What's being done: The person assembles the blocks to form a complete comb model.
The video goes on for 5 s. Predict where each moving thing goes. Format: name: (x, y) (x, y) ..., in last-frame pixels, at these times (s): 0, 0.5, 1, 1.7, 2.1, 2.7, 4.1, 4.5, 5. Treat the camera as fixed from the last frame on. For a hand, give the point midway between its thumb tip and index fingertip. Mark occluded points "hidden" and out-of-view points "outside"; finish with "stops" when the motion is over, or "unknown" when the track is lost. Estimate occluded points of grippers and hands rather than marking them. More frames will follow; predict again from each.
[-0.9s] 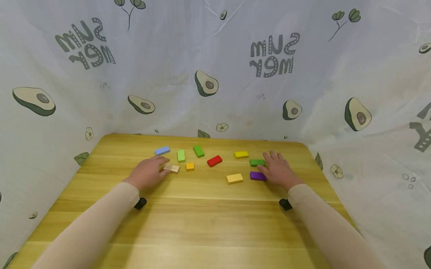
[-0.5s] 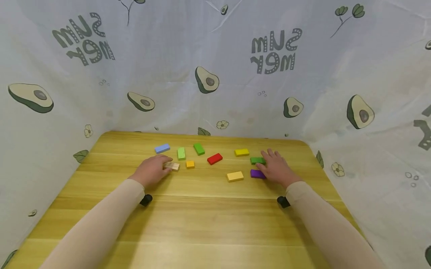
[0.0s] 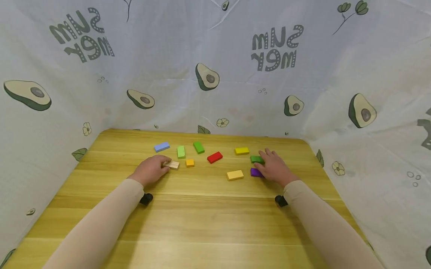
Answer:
bright yellow rectangular block: (242, 151) (242, 151) (242, 151) (241, 148) (238, 147) (231, 146) (219, 144) stops
right hand: (266, 158) (258, 158) (251, 151) (247, 148) (246, 147) (241, 147) (228, 144) (228, 144) (232, 148)

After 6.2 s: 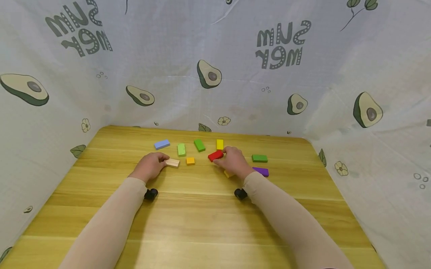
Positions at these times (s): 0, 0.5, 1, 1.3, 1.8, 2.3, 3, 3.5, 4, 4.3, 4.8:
right hand: (226, 158) (224, 159) (225, 158) (227, 158) (228, 158) (228, 158) (229, 157) (230, 155) (237, 161) (241, 167) (247, 173)

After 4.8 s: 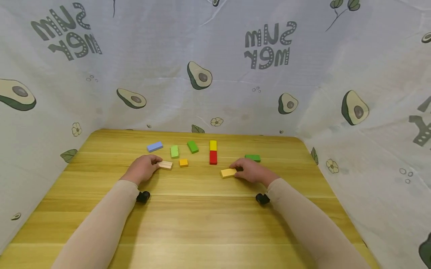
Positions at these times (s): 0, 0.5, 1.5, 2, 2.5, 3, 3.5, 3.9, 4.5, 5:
natural wood block: (165, 164) (165, 164) (163, 175) (187, 177) (208, 174) (210, 171) (213, 170) stops
pale orange-yellow rectangular block: (228, 173) (235, 173) stops
left hand: (167, 163) (168, 165) (170, 176) (194, 180) (215, 176) (218, 173) (221, 172) (221, 172) stops
right hand: (240, 172) (248, 173) stops

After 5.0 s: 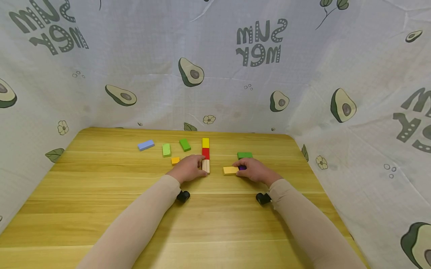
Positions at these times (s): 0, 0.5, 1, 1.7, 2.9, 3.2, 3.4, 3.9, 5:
small orange square block: (175, 161) (175, 161) (175, 161) (175, 161) (176, 161) (176, 161) (176, 162) (185, 168) (203, 180)
left hand: (214, 166) (214, 166) (194, 159) (182, 163) (182, 163) (182, 163) (183, 163) (192, 170) (210, 183)

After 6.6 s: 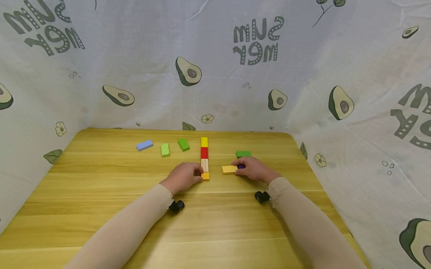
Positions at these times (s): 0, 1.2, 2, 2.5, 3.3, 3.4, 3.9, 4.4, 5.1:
left hand: (211, 179) (210, 179) (207, 170) (192, 149) stops

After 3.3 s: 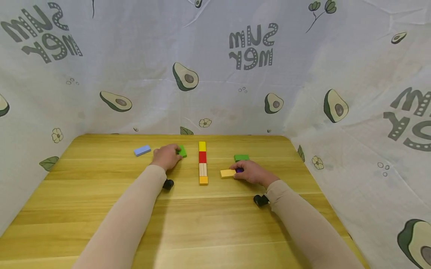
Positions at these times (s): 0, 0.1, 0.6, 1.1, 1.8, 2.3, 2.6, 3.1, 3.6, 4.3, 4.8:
green rectangular block: (182, 151) (182, 151) (182, 152) (181, 152) (181, 152) (183, 156) (186, 169) (194, 189) (197, 197) (201, 195) (202, 193)
left hand: (189, 153) (189, 154) (189, 154) (189, 153) (189, 152) (190, 157) (193, 171) (201, 192) (205, 200) (209, 199) (209, 197)

